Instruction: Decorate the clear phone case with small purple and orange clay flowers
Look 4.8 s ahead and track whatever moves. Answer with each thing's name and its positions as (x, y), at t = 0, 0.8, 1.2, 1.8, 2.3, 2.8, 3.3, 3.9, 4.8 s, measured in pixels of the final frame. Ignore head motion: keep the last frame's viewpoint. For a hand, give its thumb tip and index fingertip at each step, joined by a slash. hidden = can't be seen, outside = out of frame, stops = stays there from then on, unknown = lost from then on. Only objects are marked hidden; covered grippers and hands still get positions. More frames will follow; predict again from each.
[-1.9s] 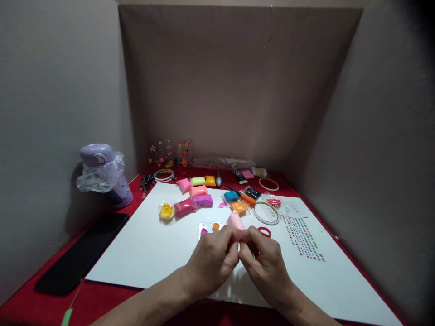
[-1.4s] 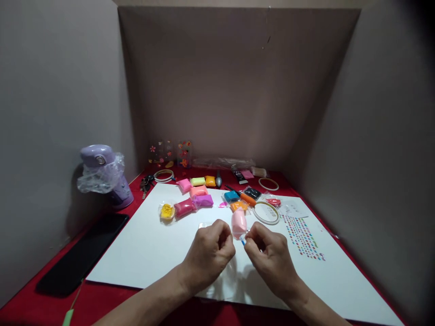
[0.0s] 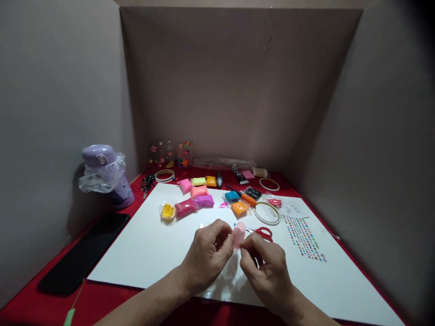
pale pink clay packet: (238, 235) (238, 229) (239, 234) (244, 239) (245, 239) (245, 240) (244, 241) (242, 246) (230, 247)
left hand: (237, 236)/(232, 243) (229, 242)/(233, 236) (222, 240)/(233, 238) (222, 243)/(235, 235) (225, 241)/(237, 228) (226, 241)/(237, 230) (226, 240)/(236, 227) (230, 232)/(228, 229) (220, 233)/(224, 238)
right hand: (244, 249)/(242, 256) (243, 248)/(238, 250) (243, 239)/(242, 216) (242, 242)/(240, 233) (245, 239)/(244, 232) (245, 240)/(244, 234) (244, 241)/(244, 235) (243, 246)/(240, 238) (228, 253)/(227, 226)

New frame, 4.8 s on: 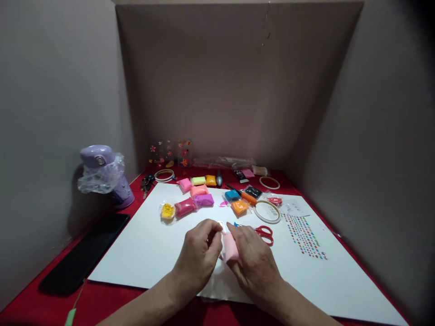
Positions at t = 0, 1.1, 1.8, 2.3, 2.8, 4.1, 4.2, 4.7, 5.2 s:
pale pink clay packet: (230, 246) (236, 242) (236, 241) (238, 242) (238, 243) (239, 241) (238, 242) (234, 250) (234, 248)
left hand: (220, 232)/(223, 238) (220, 241)/(234, 230) (223, 243)/(237, 230) (225, 249)/(243, 236) (225, 244)/(238, 230) (228, 248)/(241, 243) (229, 245)/(236, 243) (228, 236)/(227, 241) (223, 236)/(225, 242)
right hand: (227, 252)/(226, 226) (232, 244)/(228, 234) (232, 244)/(229, 233) (235, 245)/(231, 235) (233, 245)/(230, 235) (235, 243)/(231, 234) (235, 245)/(231, 235) (232, 250)/(228, 231) (231, 251)/(225, 240)

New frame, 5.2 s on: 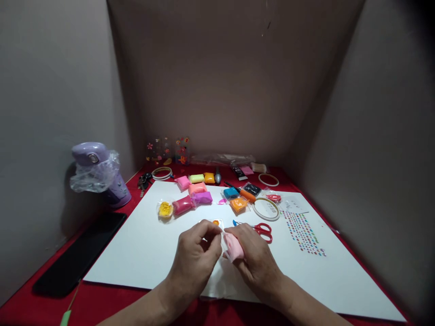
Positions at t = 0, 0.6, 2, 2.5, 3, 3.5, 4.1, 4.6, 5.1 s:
left hand: (221, 235)/(224, 241) (218, 236)/(225, 241) (214, 239)/(219, 247) (214, 241)/(216, 250) (216, 238)/(222, 239) (224, 241)/(231, 241) (227, 244)/(230, 251) (230, 247)/(233, 248) (227, 244)/(230, 251)
right hand: (229, 249)/(224, 239) (228, 252)/(224, 235) (228, 252)/(222, 244) (227, 258)/(220, 242) (230, 248)/(224, 241) (232, 249)/(226, 233) stops

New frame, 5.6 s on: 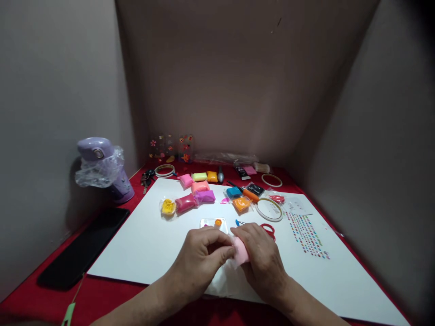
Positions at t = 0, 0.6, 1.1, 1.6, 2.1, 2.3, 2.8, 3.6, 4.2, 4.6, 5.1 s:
pale pink clay packet: (240, 252) (242, 251) (243, 251) (243, 249) (242, 247) (242, 247) (242, 249) (243, 247) (242, 247) (242, 244) (247, 230)
tiny pinch of pale pink clay: hidden hidden hidden hidden hidden hidden hidden hidden (233, 246) (227, 238) (221, 226)
left hand: (234, 248)/(236, 256) (235, 245)/(240, 257) (237, 250)/(239, 257) (233, 248)/(238, 256) (233, 244)/(239, 250) (236, 247)/(238, 249) (237, 247)/(238, 253) (230, 247)/(233, 256) (231, 249)/(233, 255) (231, 237)/(226, 243) (218, 221)/(221, 237)
right hand: (236, 247)/(231, 232) (243, 244)/(235, 229) (242, 243)/(234, 230) (242, 244)/(235, 229) (241, 244)/(235, 230) (241, 244)/(235, 230) (241, 243)/(234, 229) (241, 243)/(235, 230) (241, 243)/(235, 228) (240, 241)/(234, 227) (246, 231)/(242, 224)

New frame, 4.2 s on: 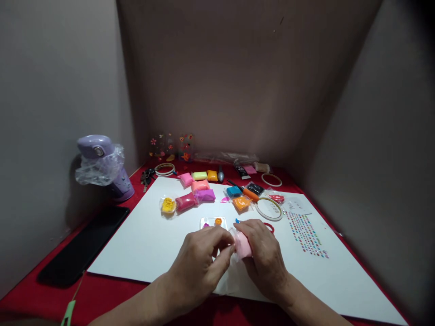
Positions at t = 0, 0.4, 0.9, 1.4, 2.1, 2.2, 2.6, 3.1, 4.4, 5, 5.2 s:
pale pink clay packet: (243, 245) (242, 243) (247, 229) (252, 217) (246, 228) stops
tiny pinch of pale pink clay: (233, 244) (227, 236) (221, 224) (222, 229) (221, 231) (224, 231) (226, 231) (231, 237) (230, 231) (233, 231) (235, 230)
left hand: (231, 248)/(233, 254) (232, 235)/(226, 241) (219, 220)/(221, 236) (223, 229)/(221, 232) (225, 230)/(225, 228) (227, 232)/(226, 230) (229, 231)/(226, 229) (237, 236)/(230, 229) (234, 230)/(232, 248) (234, 231)/(228, 240) (233, 228)/(228, 238)
right hand: (241, 241)/(235, 227) (240, 239)/(234, 226) (246, 229)/(242, 223) (245, 218)/(252, 214) (242, 225)/(243, 214) (240, 231)/(235, 225) (240, 248)/(228, 232) (239, 243)/(231, 239) (243, 253)/(229, 230) (248, 249)/(233, 232) (248, 247)/(234, 231)

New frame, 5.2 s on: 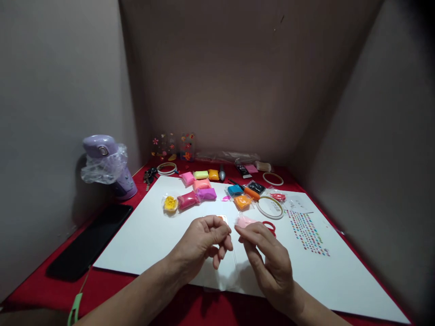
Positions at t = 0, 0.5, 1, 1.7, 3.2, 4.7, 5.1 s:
tiny pinch of pale pink clay: (235, 226) (234, 229) (235, 237) (234, 240) (237, 241) (244, 233) (244, 232)
left hand: (233, 224)/(229, 235) (231, 221)/(231, 239) (239, 232)/(229, 245) (237, 230)/(232, 247) (242, 241)/(235, 248) (234, 227)/(227, 232) (233, 224)/(226, 235)
right hand: (248, 244)/(234, 228) (247, 248)/(233, 232) (243, 249)/(233, 236) (243, 249)/(236, 244) (245, 248)/(238, 245) (254, 228)/(247, 236) (248, 231)/(244, 235)

